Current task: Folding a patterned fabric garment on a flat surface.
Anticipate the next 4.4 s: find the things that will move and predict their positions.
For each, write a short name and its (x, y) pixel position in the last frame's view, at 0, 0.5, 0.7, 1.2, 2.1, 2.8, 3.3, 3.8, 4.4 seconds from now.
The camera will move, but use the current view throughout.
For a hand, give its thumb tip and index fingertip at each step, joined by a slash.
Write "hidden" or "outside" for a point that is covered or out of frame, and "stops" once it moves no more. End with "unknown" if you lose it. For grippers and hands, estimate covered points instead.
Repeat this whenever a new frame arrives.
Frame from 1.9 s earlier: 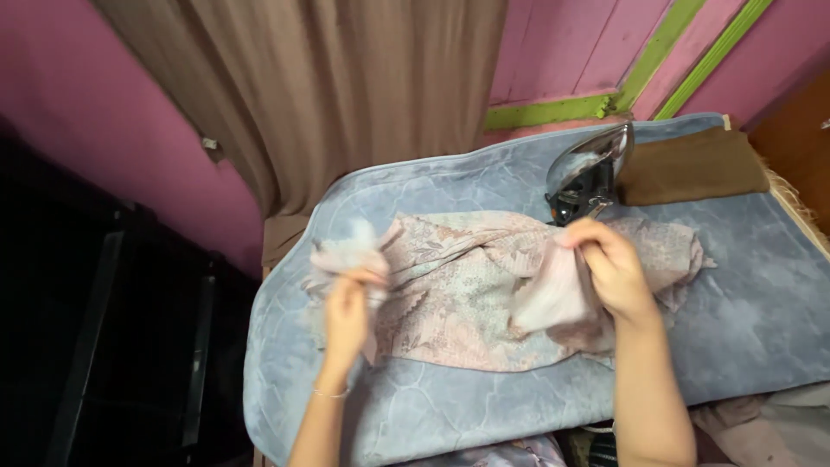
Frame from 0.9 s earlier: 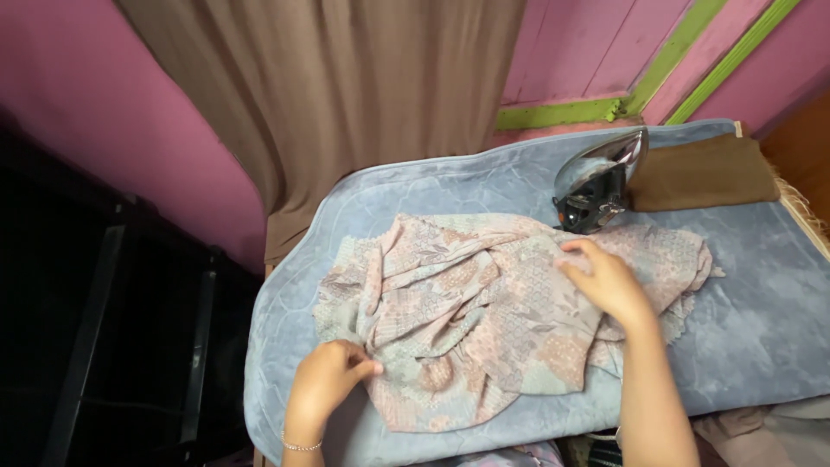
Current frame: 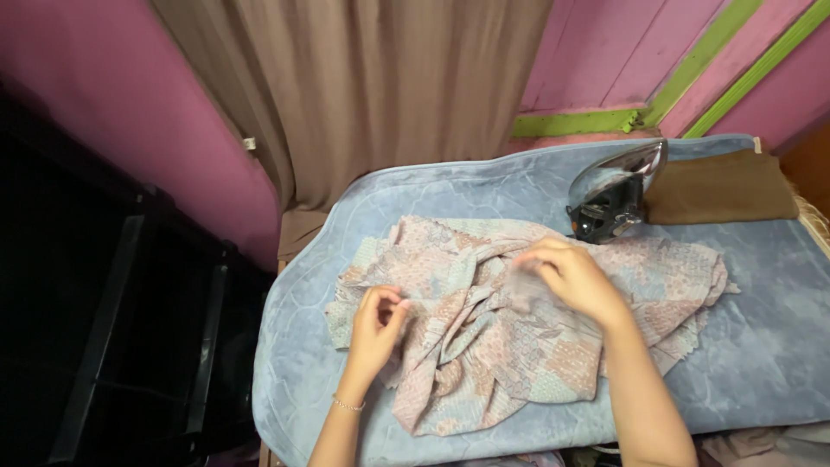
pink and grey patterned garment: (512, 318) (513, 315) (511, 313) (514, 314) (543, 284) (538, 274) (541, 280) (536, 284) (525, 290)
left hand: (410, 309)/(403, 302) (427, 332)/(414, 324) (439, 351)/(420, 324) (445, 357)/(427, 326) (320, 311)/(298, 285) (321, 294)/(347, 286) (329, 317)/(313, 302) (286, 306)/(288, 297) (302, 303)/(311, 317)
right hand: (539, 268)/(525, 261) (454, 275)/(449, 257) (454, 271)/(451, 259) (451, 264)/(449, 260) (779, 151)/(779, 160) (755, 158)/(763, 163) (742, 161)/(754, 169) (718, 166)/(729, 171) (713, 172)/(725, 177)

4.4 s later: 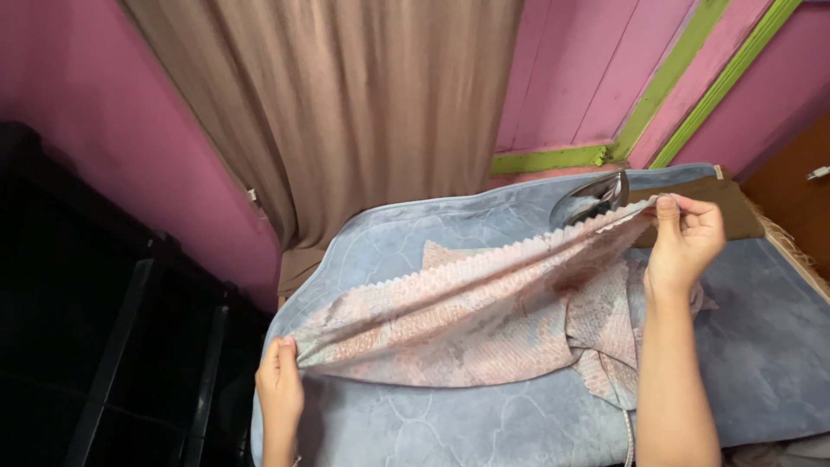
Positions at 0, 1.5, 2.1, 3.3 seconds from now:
pink and grey patterned garment: (506, 315) (492, 320) (484, 325) (500, 327)
left hand: (293, 340)/(302, 354) (271, 352)/(278, 349) (255, 362)/(243, 355) (492, 347)/(496, 339)
right hand: (665, 197)/(677, 201) (621, 211)/(634, 207) (580, 244)/(584, 225) (553, 330)/(548, 315)

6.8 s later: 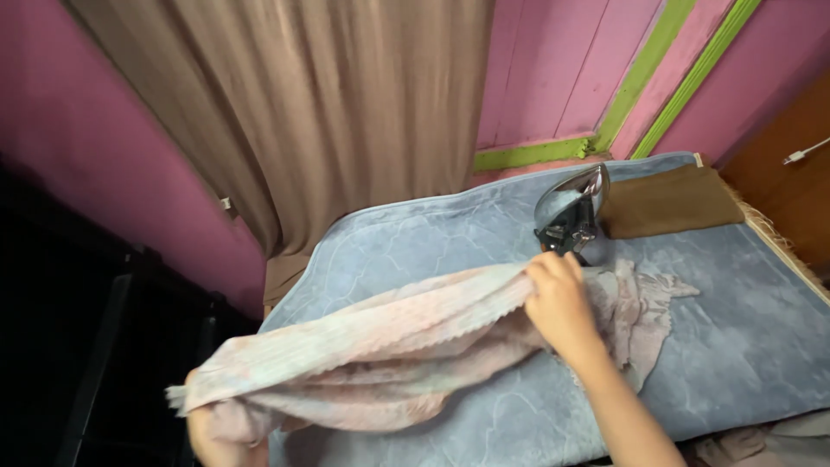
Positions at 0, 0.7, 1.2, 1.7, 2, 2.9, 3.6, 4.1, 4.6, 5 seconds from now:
pink and grey patterned garment: (434, 344) (384, 356) (424, 346) (408, 346) (402, 351) (398, 347) (392, 356) (393, 365) (400, 365) (405, 387)
right hand: (537, 287)/(532, 271) (568, 233)/(571, 207) (500, 346)/(482, 323) (504, 340)/(491, 324) (561, 275)/(593, 264) (558, 249)/(580, 232) (525, 322)/(518, 319) (506, 348)/(517, 327) (609, 334)/(603, 314) (526, 395)/(517, 386)

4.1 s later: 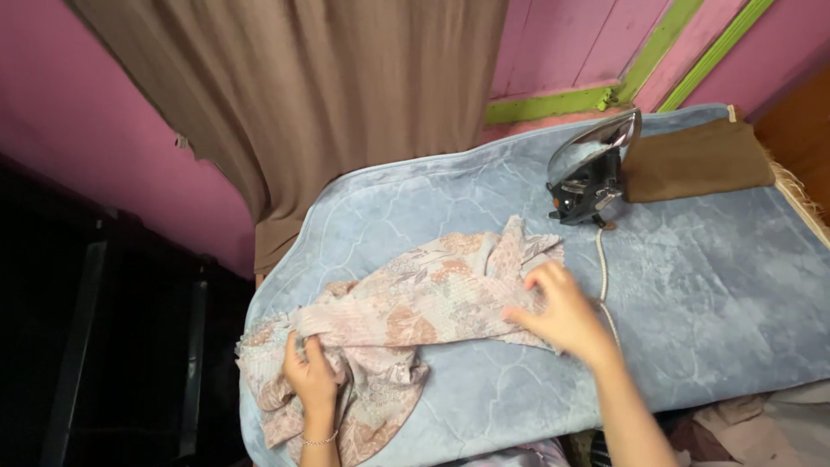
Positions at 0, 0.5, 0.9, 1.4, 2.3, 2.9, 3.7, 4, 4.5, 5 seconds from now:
pink and grey patterned garment: (396, 322) (403, 322) (408, 343) (402, 344) (411, 326) (408, 318) (410, 329) (410, 324) (411, 315) (410, 317)
left hand: (315, 335)/(318, 333) (277, 350)/(287, 341) (277, 349)/(288, 337) (271, 351)/(285, 339) (389, 318)/(379, 314) (375, 311)/(374, 316) (383, 318)/(377, 321) (383, 313)/(378, 317) (374, 314)/(375, 315) (371, 337)/(364, 313)
right hand: (512, 306)/(525, 285) (621, 293)/(616, 272) (531, 353)/(522, 344) (516, 318)/(510, 312) (537, 303)/(526, 294) (530, 278)/(531, 279) (533, 291)/(531, 288) (513, 263)/(513, 257) (520, 256)/(525, 252) (533, 260)/(526, 245)

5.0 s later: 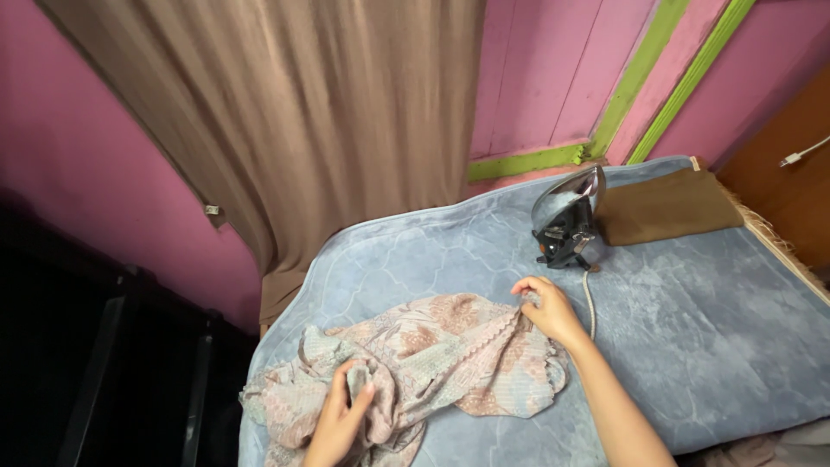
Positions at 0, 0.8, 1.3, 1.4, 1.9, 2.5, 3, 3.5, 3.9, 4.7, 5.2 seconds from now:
pink and grey patterned garment: (409, 366) (394, 358) (429, 365) (426, 366) (435, 364) (455, 354) (429, 369) (418, 358) (415, 354) (408, 356) (407, 352)
left hand: (369, 387)/(362, 363) (183, 370)/(178, 370) (69, 366)/(69, 363) (120, 345)/(119, 340) (373, 336)/(360, 314) (355, 303)/(346, 290) (375, 339)/(362, 334) (399, 343)/(387, 316) (435, 369)/(416, 337) (456, 392)/(439, 377) (463, 386)/(445, 375)
right hand: (527, 306)/(519, 291) (648, 264)/(647, 260) (752, 253)/(749, 243) (749, 253)/(744, 242) (613, 271)/(609, 262) (706, 262)/(718, 258) (579, 406)/(574, 405) (563, 292)/(558, 282) (506, 344)/(483, 331) (507, 384)/(495, 382) (468, 365)/(454, 337)

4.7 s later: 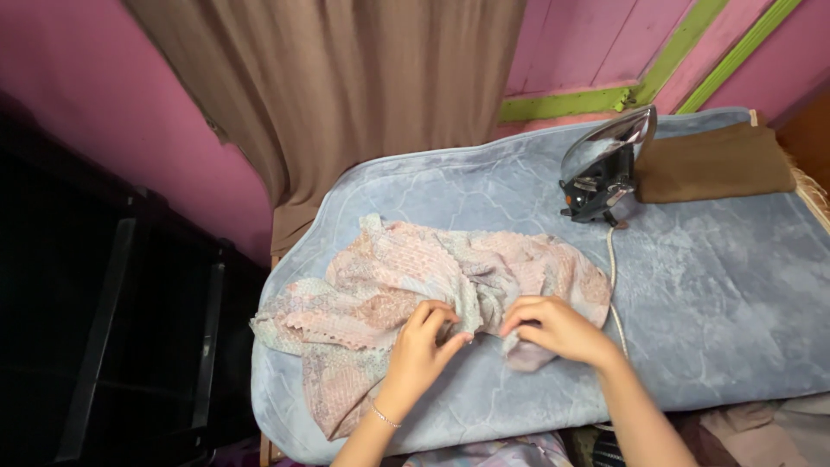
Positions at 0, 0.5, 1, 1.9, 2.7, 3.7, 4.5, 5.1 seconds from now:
pink and grey patterned garment: (421, 298) (421, 294) (421, 296) (412, 349) (387, 313) (409, 303) stops
left hand: (468, 337)/(452, 321) (475, 332)/(457, 320) (486, 326)/(459, 315) outside (197, 387)/(188, 384) (347, 319)/(342, 320) (352, 327)/(350, 332) (354, 325)/(350, 328)
right hand: (520, 334)/(508, 331) (482, 312)/(470, 283) (498, 314)/(490, 294) (484, 266)/(486, 239) (563, 296)/(553, 269) (543, 272)/(533, 273) (534, 294)/(524, 288) (513, 313)/(515, 295)

